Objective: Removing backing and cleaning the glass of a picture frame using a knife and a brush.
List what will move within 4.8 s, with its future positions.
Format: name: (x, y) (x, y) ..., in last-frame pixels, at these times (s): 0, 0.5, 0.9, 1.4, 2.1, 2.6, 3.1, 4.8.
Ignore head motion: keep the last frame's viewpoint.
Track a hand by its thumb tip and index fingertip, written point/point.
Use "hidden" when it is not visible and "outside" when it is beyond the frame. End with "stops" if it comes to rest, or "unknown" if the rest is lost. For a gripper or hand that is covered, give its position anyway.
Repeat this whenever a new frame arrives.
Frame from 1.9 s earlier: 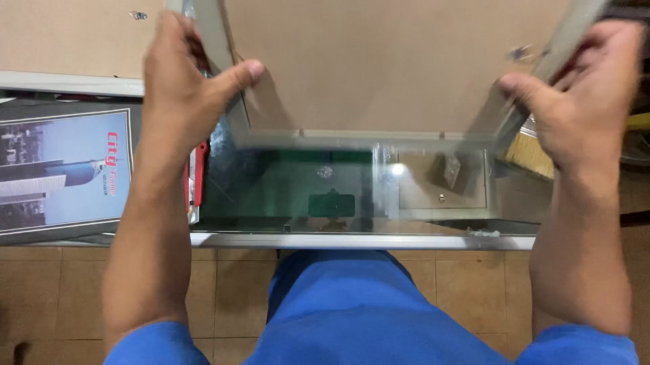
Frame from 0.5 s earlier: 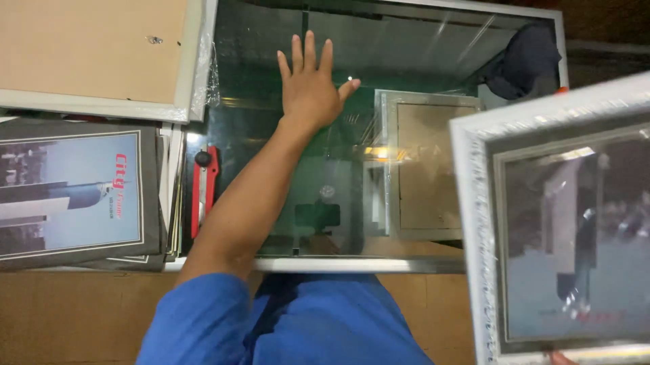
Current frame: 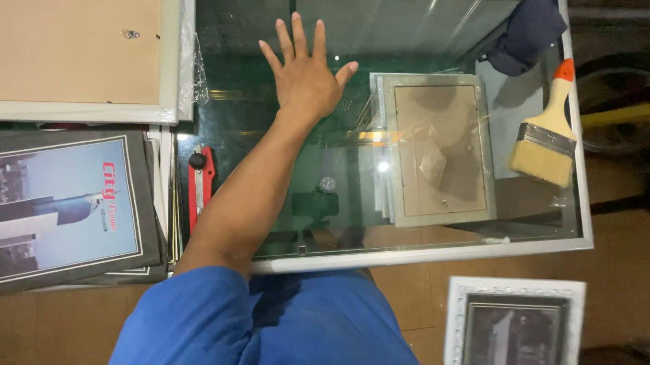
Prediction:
silver picture frame with city print: hidden hidden (441, 169) (442, 155) (437, 152) (440, 151) (440, 158) (440, 158)
cream picture frame with brown backing: (79, 49) (79, 49) (79, 49) (79, 49) (79, 49) (79, 49) (79, 49) (39, 35)
left hand: (353, 63)/(315, 24) (355, 62)/(318, 23) (353, 59)/(317, 17) (349, 63)/(314, 23) (347, 63)/(312, 23) (347, 64)/(313, 23) (349, 65)/(315, 25) outside

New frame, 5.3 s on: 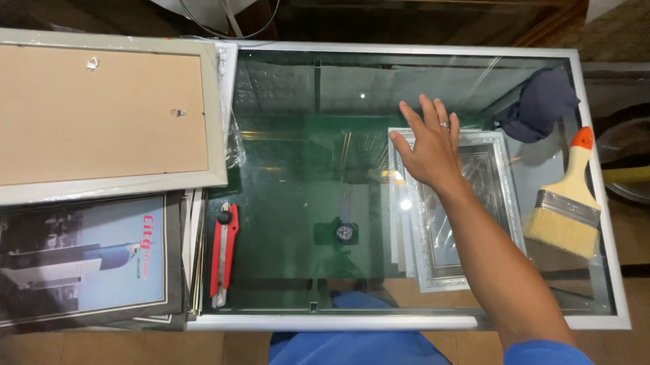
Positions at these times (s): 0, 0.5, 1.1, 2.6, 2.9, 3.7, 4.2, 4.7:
cream picture frame with brown backing: (129, 109) (155, 125) (384, 183) (392, 191) (390, 191) (392, 209) (391, 195) (392, 191)
red utility knife: (223, 252) (223, 252) (223, 252) (223, 252) (223, 252) (358, 175) (358, 147) (327, 162)
right hand: (393, 136)/(403, 107) (402, 128)/(405, 107) (471, 207)/(495, 190) (483, 211)/(507, 204) (483, 211)/(506, 203) (383, 231)/(383, 173) (347, 151)/(347, 140) (315, 174)/(313, 155)

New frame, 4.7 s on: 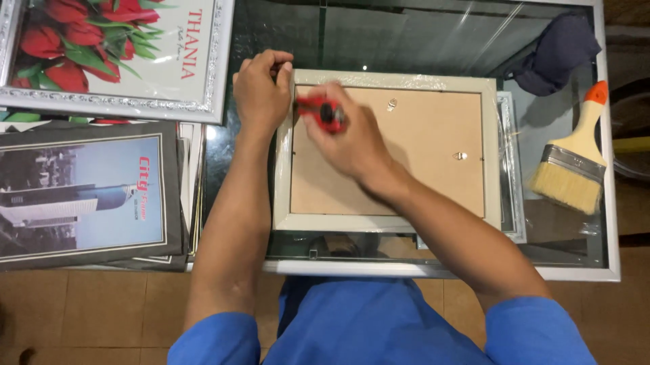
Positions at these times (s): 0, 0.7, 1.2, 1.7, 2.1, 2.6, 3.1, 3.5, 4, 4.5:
red utility knife: (322, 109) (332, 98) (348, 87) (530, 93) (527, 89) (525, 200) (431, 143) (283, 81) (278, 83) (288, 155)
left hand: (286, 68)/(290, 63) (285, 67)/(287, 61) (295, 68)/(289, 61) (298, 68)/(295, 71) (299, 69)/(294, 72) (296, 69)/(292, 74) (389, 161)/(395, 91) (294, 95)/(293, 78) (294, 82)/(290, 71) (293, 144)/(299, 139)
right hand: (310, 123)/(308, 102) (333, 116)/(313, 97) (341, 98)/(324, 84) (518, 107)/(509, 87) (515, 97)/(513, 80) (509, 206)/(505, 191) (415, 159)/(411, 143) (481, 84)/(482, 70) (479, 84)/(475, 81) (454, 93)/(460, 77)

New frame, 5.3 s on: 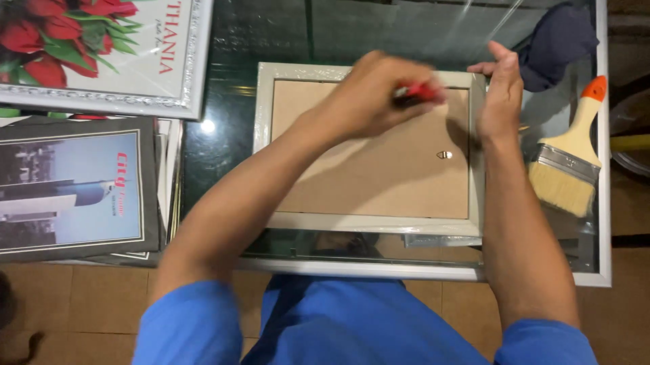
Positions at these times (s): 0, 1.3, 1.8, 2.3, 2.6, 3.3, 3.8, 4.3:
red utility knife: (417, 93) (343, 81) (448, 81) (448, 206) (442, 187) (268, 164) (445, 81) (444, 172)
left hand: (431, 112)/(439, 101) (355, 92)/(352, 77) (459, 91)/(459, 74) (450, 215)/(464, 205) (434, 207)/(449, 204) (277, 181)/(292, 173) (462, 90)/(455, 74) (453, 181)/(461, 166)

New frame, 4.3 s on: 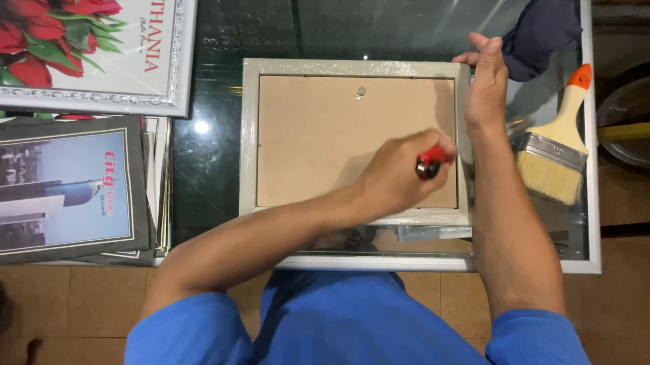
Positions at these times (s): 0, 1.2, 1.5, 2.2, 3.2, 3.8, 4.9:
red utility knife: (433, 161) (333, 184) (266, 184) (278, 93) (427, 77) (396, 73) (267, 75)
left hand: (442, 170)/(449, 155) (336, 201)/(352, 203) (268, 200)/(290, 198) (291, 102)/(294, 91) (417, 92)/(441, 84) (407, 92)/(412, 80) (279, 87)/(287, 74)

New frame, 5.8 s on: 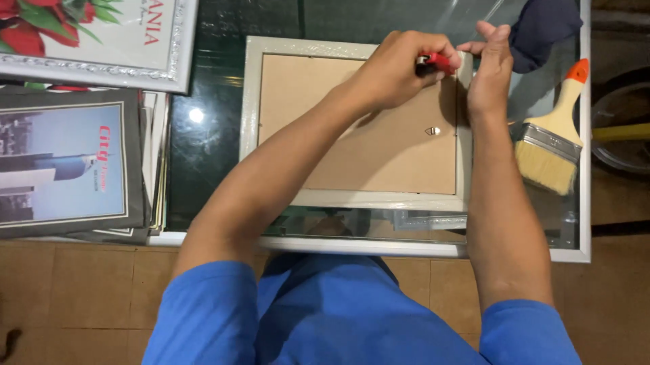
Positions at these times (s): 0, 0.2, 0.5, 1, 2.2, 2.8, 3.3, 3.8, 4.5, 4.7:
cream picture frame with brown backing: (356, 124) (356, 127) (358, 126) (362, 125) (363, 123) (362, 127) (361, 134) stops
red utility knife: (435, 63) (448, 55) (414, 54) (272, 49) (212, 176) (197, 165) (186, 157) stops
left hand: (436, 79)/(451, 68) (447, 72)/(465, 60) (416, 70)/(429, 61) (284, 62)/(292, 48) (231, 184)/(215, 164) (240, 99)/(224, 82) (308, 71)/(306, 64) (313, 74)/(311, 70) stops
right hand: (507, 34)/(477, 25) (505, 36)/(475, 28) (506, 36)/(477, 27) (506, 34)/(477, 25) (500, 33)/(477, 25) (461, 50)/(457, 44) (424, 79)/(423, 72) (417, 82)/(423, 78) (418, 82)/(424, 77) (424, 80)/(427, 78)

